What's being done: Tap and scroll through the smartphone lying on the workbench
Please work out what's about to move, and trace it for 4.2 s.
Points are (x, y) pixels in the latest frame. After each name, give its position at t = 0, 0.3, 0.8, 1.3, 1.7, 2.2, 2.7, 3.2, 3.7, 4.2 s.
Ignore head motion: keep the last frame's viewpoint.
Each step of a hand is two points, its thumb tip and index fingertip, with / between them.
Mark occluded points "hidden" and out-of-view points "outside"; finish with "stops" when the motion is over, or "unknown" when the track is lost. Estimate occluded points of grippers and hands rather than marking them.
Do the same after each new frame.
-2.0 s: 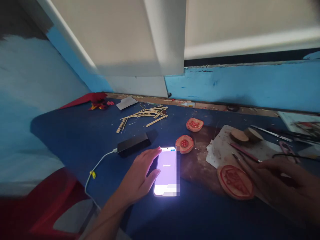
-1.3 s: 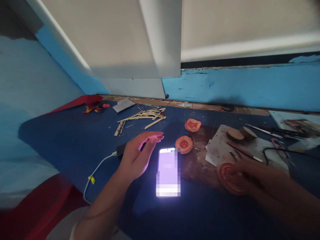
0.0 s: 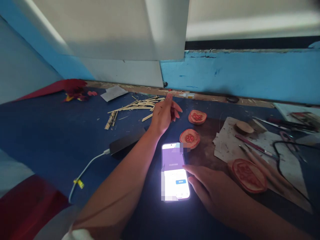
right hand: (192, 180)/(180, 172) (194, 184)/(181, 181) (192, 189)/(178, 185) (194, 183)/(183, 181) (190, 166)/(180, 157) (186, 157)/(177, 150) (190, 162)/(175, 156) (190, 159)/(177, 156) (193, 164)/(181, 164) (195, 172)/(182, 173)

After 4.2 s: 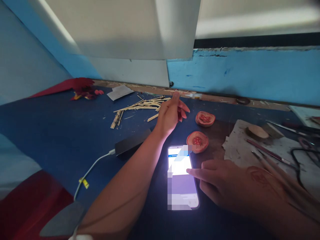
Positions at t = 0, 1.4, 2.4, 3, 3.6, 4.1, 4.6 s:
right hand: (204, 178)/(189, 178) (200, 178)/(187, 174) (198, 180)/(181, 171) (199, 187)/(181, 167) (196, 185)/(181, 169) (198, 180)/(186, 176) (198, 174)/(196, 181)

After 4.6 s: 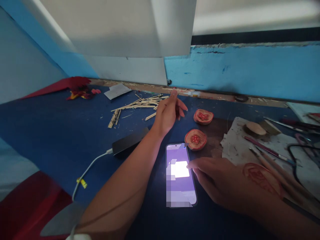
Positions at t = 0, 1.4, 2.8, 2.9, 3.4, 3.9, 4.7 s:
right hand: (196, 172)/(194, 178) (196, 172)/(193, 176) (199, 175)/(197, 178) (198, 177)/(197, 180) (198, 178)/(196, 182) (196, 178)/(193, 183) (195, 182)/(179, 176)

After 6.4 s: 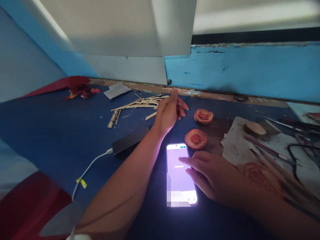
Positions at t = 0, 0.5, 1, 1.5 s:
right hand: (191, 170)/(178, 160) (176, 158)/(168, 153) (185, 153)/(176, 150) (193, 173)/(179, 164)

